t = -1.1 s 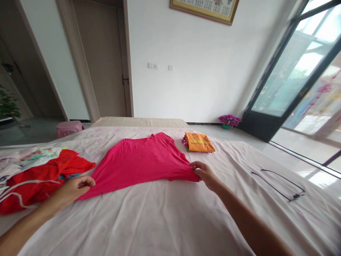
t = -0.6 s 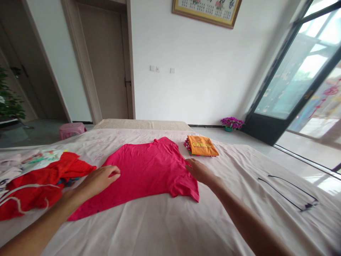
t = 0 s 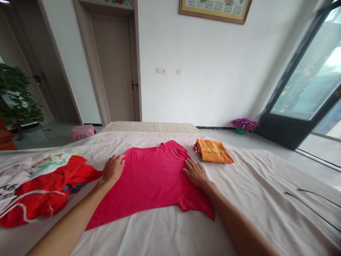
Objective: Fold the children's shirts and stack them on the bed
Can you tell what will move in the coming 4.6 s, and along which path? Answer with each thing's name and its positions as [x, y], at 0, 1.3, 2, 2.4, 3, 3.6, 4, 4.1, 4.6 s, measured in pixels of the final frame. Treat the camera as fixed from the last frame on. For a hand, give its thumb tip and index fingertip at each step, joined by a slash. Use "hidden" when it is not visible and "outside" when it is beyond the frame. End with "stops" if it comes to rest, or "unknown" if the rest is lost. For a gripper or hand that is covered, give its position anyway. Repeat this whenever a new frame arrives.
left hand: [124, 160]/[125, 157] [119, 145]/[117, 145] [128, 155]/[125, 151] [147, 156]/[147, 152] [136, 162]/[134, 156] [109, 176]/[108, 169] [135, 189]/[132, 175] [129, 191]/[127, 176] [102, 201]/[105, 186]
right hand: [185, 169]/[186, 161] [184, 169]/[184, 161] [185, 169]/[184, 161] [185, 169]/[184, 162] [185, 169]/[184, 161] [186, 169]/[185, 162] [164, 184]/[164, 172] [169, 186]/[169, 173] [206, 184]/[204, 175]

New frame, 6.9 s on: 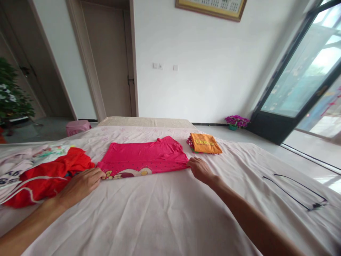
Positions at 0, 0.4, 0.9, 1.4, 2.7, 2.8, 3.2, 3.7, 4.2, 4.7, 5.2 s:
hot pink cartoon T-shirt: [145, 158] [148, 170] [147, 168] [147, 170] [145, 172] [144, 175] [145, 177] [146, 175] [147, 177] [144, 177] [144, 178]
left hand: [100, 179]/[104, 180] [105, 194]/[108, 192] [140, 185]/[143, 170] [119, 173]/[117, 162] unknown
right hand: [194, 167]/[190, 170] [201, 175]/[196, 178] [166, 179]/[162, 166] [179, 173]/[176, 163] [181, 143]/[179, 142] [185, 150]/[183, 148] [191, 163]/[186, 161] [195, 169]/[187, 166] [200, 171]/[192, 170] [191, 156]/[185, 152] [196, 152]/[192, 149]

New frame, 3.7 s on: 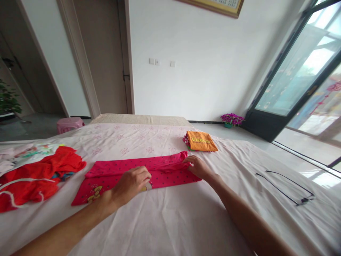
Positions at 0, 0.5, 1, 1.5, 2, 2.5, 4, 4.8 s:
left hand: [149, 179]/[149, 181] [165, 173]/[168, 175] [172, 162]/[172, 157] [174, 170]/[170, 158] [174, 170]/[170, 158] [174, 170]/[168, 156] [112, 178]/[116, 175] [111, 175]/[112, 175]
right hand: [191, 167]/[183, 164] [196, 169]/[188, 168] [187, 154]/[181, 150] [192, 150]/[188, 147] [192, 159]/[188, 152] [184, 156]/[180, 149] [165, 177]/[165, 175] [178, 164]/[180, 170]

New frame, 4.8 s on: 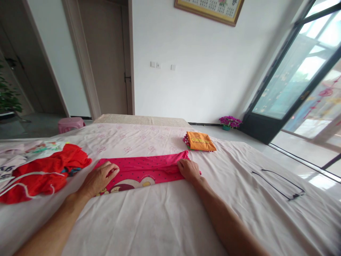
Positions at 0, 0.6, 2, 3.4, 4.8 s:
hot pink cartoon T-shirt: [147, 172] [146, 172] [140, 174] [140, 174] [143, 173]
left hand: [117, 171]/[117, 171] [152, 161]/[154, 161] [167, 171]/[161, 159] [164, 176]/[171, 177] unknown
right hand: [179, 162]/[181, 168] [190, 161]/[187, 155] [179, 170]/[173, 171] [169, 159]/[167, 156] [176, 161]/[177, 154]

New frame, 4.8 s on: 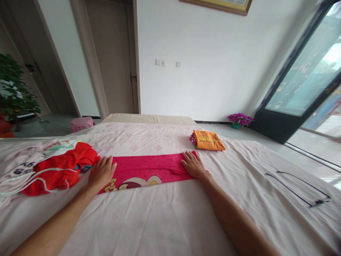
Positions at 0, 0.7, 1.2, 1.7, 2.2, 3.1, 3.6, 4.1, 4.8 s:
hot pink cartoon T-shirt: [149, 171] [151, 172] [169, 170] [175, 168] [174, 168] [169, 170] [166, 171] [167, 171] [169, 171]
right hand: [182, 160]/[184, 154] [186, 160]/[183, 156] [189, 161]/[183, 154] [188, 161]/[183, 156] [185, 160]/[182, 155] [204, 156]/[200, 152] [202, 158]/[197, 153] [202, 158]/[197, 153] [176, 164]/[173, 157]

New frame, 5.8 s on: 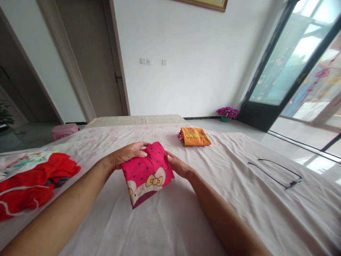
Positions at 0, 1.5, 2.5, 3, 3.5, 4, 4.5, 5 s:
hot pink cartoon T-shirt: [148, 173] [137, 179] [193, 132] [194, 133] [194, 134] stops
left hand: [148, 154]/[152, 148] [117, 166]/[119, 160] [123, 166]/[126, 164] [123, 166]/[127, 164] [123, 166]/[127, 164] [121, 166]/[126, 163] [84, 166]/[92, 158] unknown
right hand: [166, 156]/[158, 152] [146, 169]/[147, 168] [199, 130]/[198, 128] [201, 130]/[201, 129] [185, 136]/[183, 132] [163, 155]/[162, 149] [154, 164]/[154, 156] [154, 164]/[154, 157]

